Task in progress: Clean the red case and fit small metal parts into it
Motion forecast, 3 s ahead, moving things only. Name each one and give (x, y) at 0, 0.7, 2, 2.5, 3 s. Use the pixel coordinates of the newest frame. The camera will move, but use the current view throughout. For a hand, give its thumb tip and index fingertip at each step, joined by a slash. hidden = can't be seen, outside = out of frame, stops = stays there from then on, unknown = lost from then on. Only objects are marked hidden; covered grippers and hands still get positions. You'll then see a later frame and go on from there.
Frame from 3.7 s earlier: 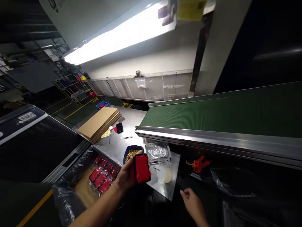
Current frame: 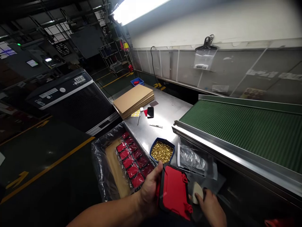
red case with black trim: (175, 192) (167, 187) (167, 194) (170, 196) (194, 201)
beige cleaning pad: (198, 192) (186, 187) (186, 187) hidden hidden
small metal clippers: hidden (186, 170) (165, 158) (173, 163) (178, 167)
left hand: (162, 161)/(185, 176) (154, 159)/(175, 169) (156, 163)/(176, 172) (159, 166)/(176, 173) (178, 225)/outside
right hand: (198, 190)/(202, 191) (185, 176)/(186, 176) (189, 183)/(194, 177) unknown

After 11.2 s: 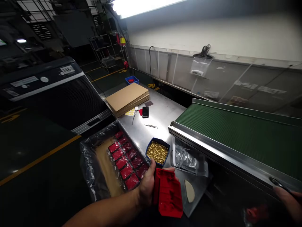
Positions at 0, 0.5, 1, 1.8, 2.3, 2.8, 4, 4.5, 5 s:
red case with black trim: (168, 193) (167, 199) (169, 202) (171, 204) (173, 199) (187, 200) (189, 190) (198, 191) (193, 201)
small metal clippers: hidden (172, 182) (171, 182) (171, 182) (190, 182) (210, 182) (216, 166) (227, 173) hidden
left hand: (152, 157)/(174, 169) (154, 162)/(174, 169) (155, 164)/(175, 170) (155, 164)/(188, 184) (155, 163)/(184, 180) (162, 166)/(175, 171) (197, 217)/(182, 181) (194, 207)/(181, 192) (193, 203)/(190, 187)

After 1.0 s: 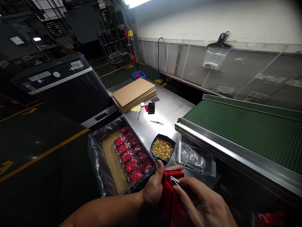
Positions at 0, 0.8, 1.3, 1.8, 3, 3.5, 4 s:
red case with black trim: (174, 199) (176, 201) (178, 197) (193, 199) (196, 189) (207, 191) (200, 201)
small metal clippers: (177, 179) (176, 179) (197, 181) (220, 183) (228, 167) (242, 175) hidden
left hand: (160, 159)/(181, 168) (160, 160)/(194, 183) (160, 159)/(190, 179) (168, 162)/(181, 169) (204, 217)/(189, 179) (201, 207)/(187, 190) (200, 203)/(197, 186)

